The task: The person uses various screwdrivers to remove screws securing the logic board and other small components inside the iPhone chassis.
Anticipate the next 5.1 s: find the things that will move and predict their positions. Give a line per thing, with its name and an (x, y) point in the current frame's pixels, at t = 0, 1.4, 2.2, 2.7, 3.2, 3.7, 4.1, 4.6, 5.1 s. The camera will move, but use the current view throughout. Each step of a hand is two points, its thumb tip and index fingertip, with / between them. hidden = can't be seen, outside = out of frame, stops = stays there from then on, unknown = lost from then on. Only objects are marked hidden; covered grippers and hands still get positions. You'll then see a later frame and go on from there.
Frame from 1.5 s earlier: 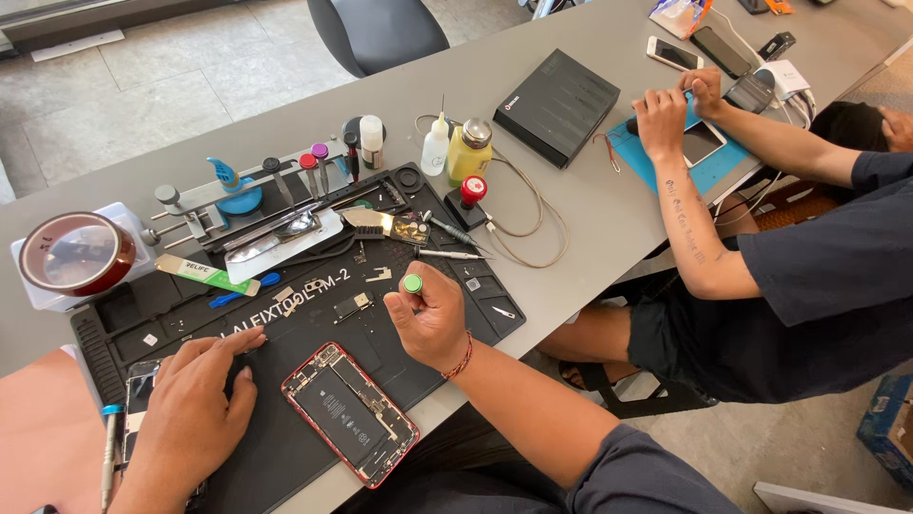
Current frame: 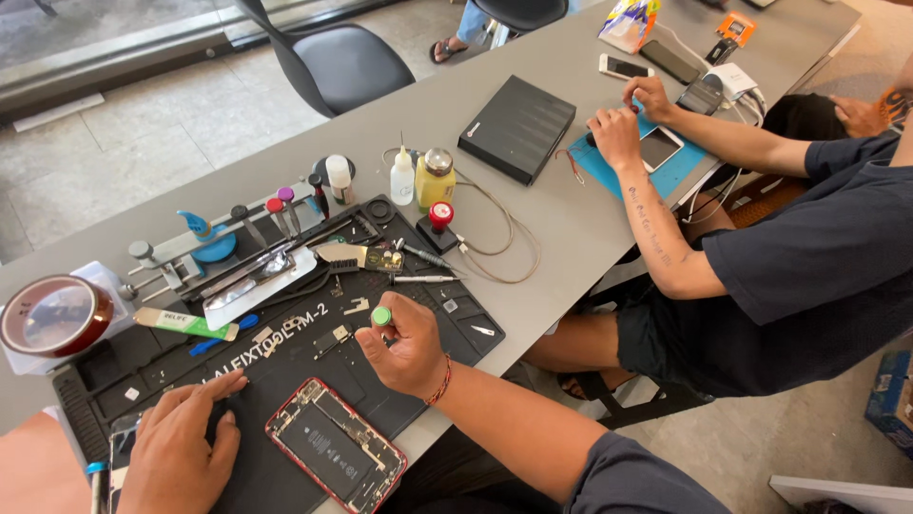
silver screwdriver with green cap: (384, 324) (396, 328) (398, 321) (377, 313) (370, 312) (372, 317) (303, 421) (304, 421) (289, 416)
left hand: (223, 421)/(239, 376) (220, 440)/(233, 397) (209, 430)/(229, 384) (208, 433)/(229, 384) (209, 431)/(229, 383) (219, 427)/(225, 393) (251, 432)/(246, 396) stops
right hand: (363, 331)/(387, 336) (375, 335)/(389, 346) (416, 311)/(396, 310) (352, 311)/(364, 307) (349, 311)/(367, 298) (366, 320)/(360, 314) (303, 424)/(292, 419) (311, 421)/(300, 418) (295, 421)/(294, 409)

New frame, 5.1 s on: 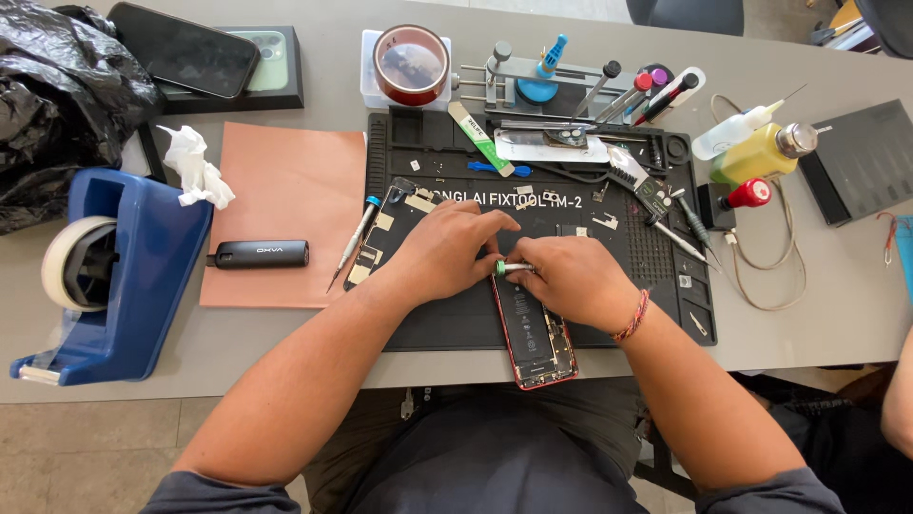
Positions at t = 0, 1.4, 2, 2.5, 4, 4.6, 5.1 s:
silver screwdriver with green cap: (515, 267) (531, 291) (721, 257) (698, 274) (802, 281) (761, 291) (728, 258)
left hand: (494, 259)/(513, 227) (500, 255)/(514, 228) (497, 225)/(506, 213) (496, 227)/(504, 215) (496, 225)/(506, 212) (509, 239)/(515, 222) (505, 234)/(515, 220)
right hand: (518, 274)/(522, 265) (528, 290)/(525, 270) (715, 266)/(694, 264) (689, 267)/(691, 277) (782, 294)/(798, 286) (755, 313)/(757, 290) (730, 281)/(735, 263)

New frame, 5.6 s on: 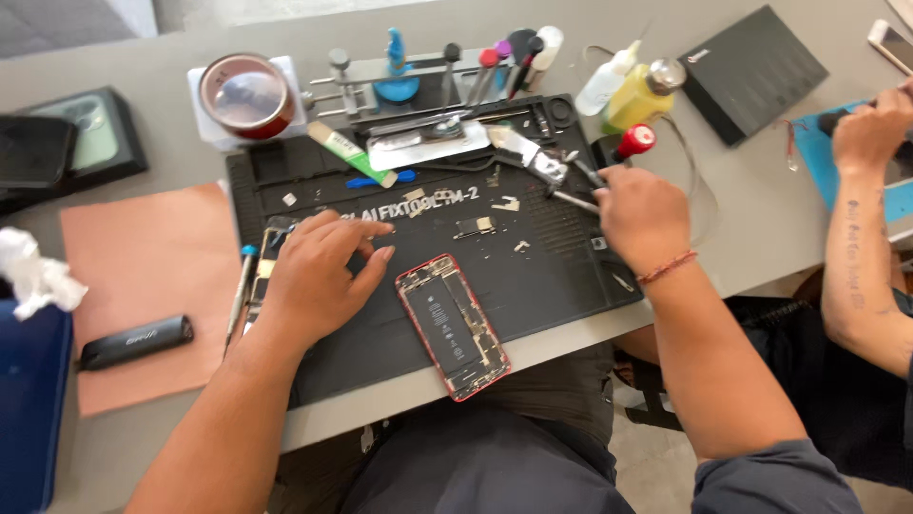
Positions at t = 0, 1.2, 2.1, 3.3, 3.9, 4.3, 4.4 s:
screwdriver with dark gray ribbed grip: (588, 173) (425, 272) (410, 278) hidden hidden (402, 270) (409, 259)
left hand: (386, 248)/(388, 233) (406, 312)/(391, 274) (383, 287)/(376, 276) (392, 289)/(385, 276) (378, 312)/(363, 287) (399, 307)/(386, 282) (399, 306)/(388, 282)
right hand: (603, 193)/(603, 180) (418, 283)/(431, 236) (407, 280)/(380, 271) (408, 277)/(404, 267) (376, 291)/(366, 267) (398, 273)/(391, 248) (410, 248)/(405, 223)

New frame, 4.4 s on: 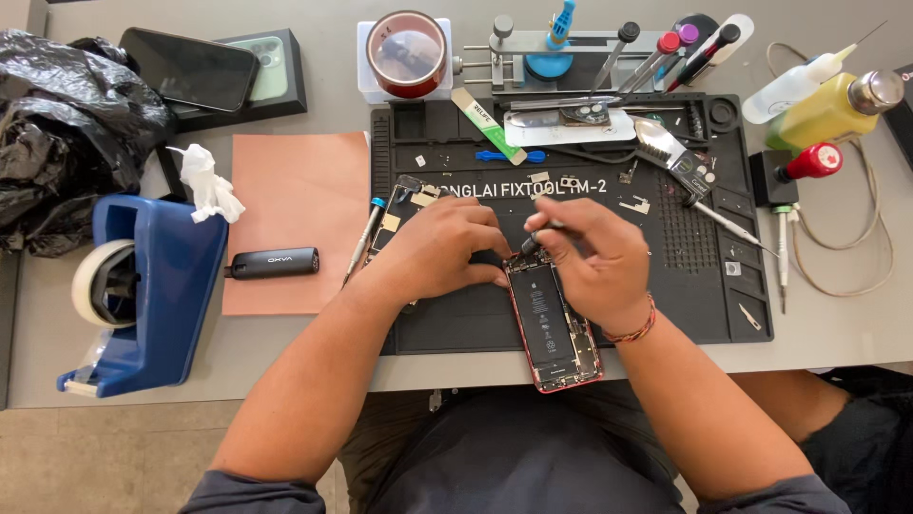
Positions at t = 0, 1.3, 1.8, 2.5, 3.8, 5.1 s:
screwdriver with dark gray ribbed grip: (534, 241) (571, 210) (576, 217) (548, 246) hidden (552, 223)
left hand: (506, 286)/(500, 259) (471, 229)/(470, 231) (446, 245)/(470, 224) (450, 247)/(475, 228) (457, 247)/(471, 225) (460, 230)/(470, 222)
right hand: (536, 231)/(537, 204) (602, 193)/(617, 167) (599, 202)/(615, 176) (547, 236)/(553, 219) (523, 283)/(521, 252) (570, 215)/(577, 182)

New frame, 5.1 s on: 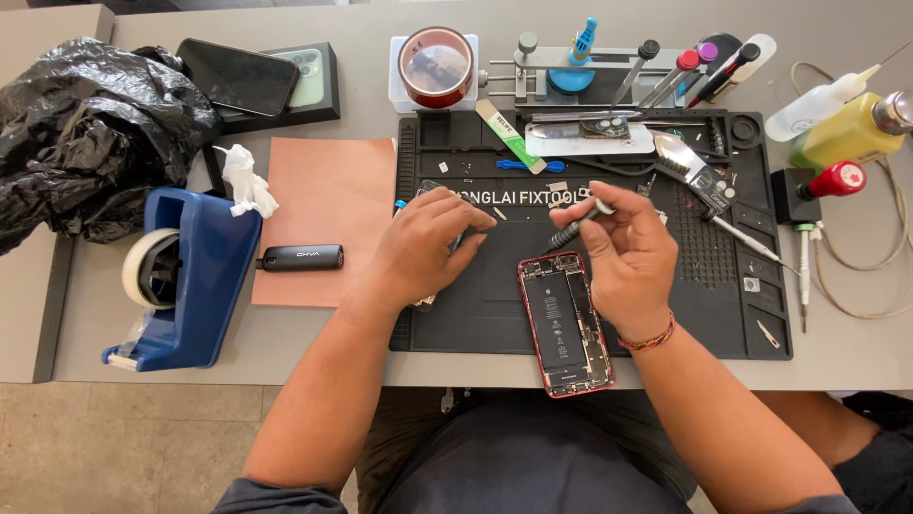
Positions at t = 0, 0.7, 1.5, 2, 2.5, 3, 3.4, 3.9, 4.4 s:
screwdriver with dark gray ribbed grip: (569, 230) (549, 221) (557, 221) (557, 222) (558, 224) (562, 223) (562, 224) (565, 222) (595, 229)
left hand: (480, 233)/(489, 226) (468, 232)/(480, 215) (457, 238)/(486, 205) (456, 240)/(494, 206) (456, 241)/(494, 209) (455, 243)/(490, 213) (458, 242)/(496, 210) (463, 244)/(496, 208) (477, 287)/(503, 257)
right hand: (587, 222)/(595, 190) (578, 212)/(596, 198) (586, 212)/(604, 198) (586, 212)/(606, 196) (586, 217)/(608, 200) (590, 215)/(611, 201) (592, 215)/(613, 201) (594, 213)/(616, 198) (607, 219)/(627, 197)

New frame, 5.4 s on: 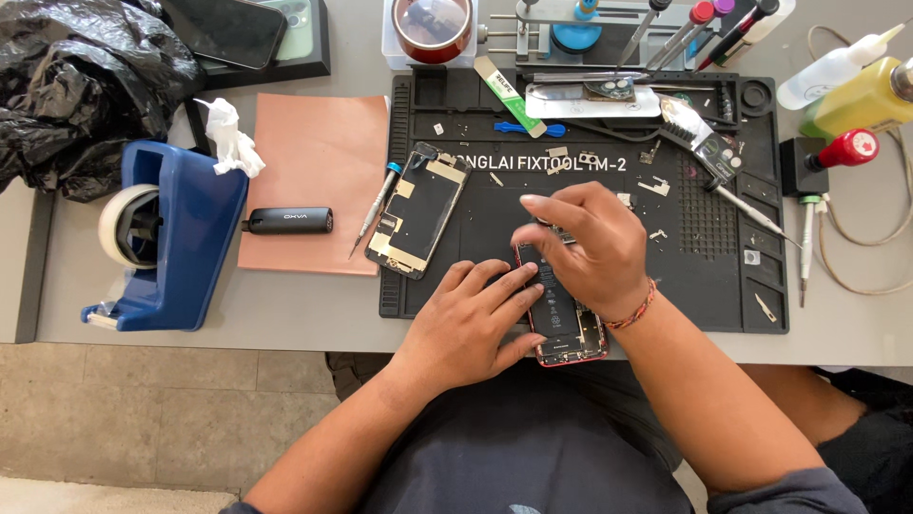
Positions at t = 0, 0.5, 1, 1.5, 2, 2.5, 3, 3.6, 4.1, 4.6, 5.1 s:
screwdriver with dark gray ribbed grip: (560, 207) (540, 215) (548, 208) (550, 206) (532, 189) (516, 192) (555, 184) (602, 170) (595, 175) (600, 175) (603, 177)
left hand: (542, 337)/(537, 288) (540, 339)/(536, 289) (541, 338)/(537, 289) (544, 338)/(539, 288) (443, 221)/(470, 184) (447, 222)/(477, 190) (474, 235)/(513, 192) (443, 228)/(476, 201) (436, 231)/(474, 201) (436, 227)/(465, 203) (426, 231)/(461, 205)
right hand: (524, 225)/(526, 201) (521, 229)/(526, 197) (539, 215)/(536, 193) (553, 200)/(557, 170) (559, 180)/(581, 161) (545, 184)/(560, 165) (572, 182)/(588, 170) (627, 160)/(642, 136) (620, 164)/(637, 141) (626, 164)/(642, 140) (627, 166)/(647, 141)

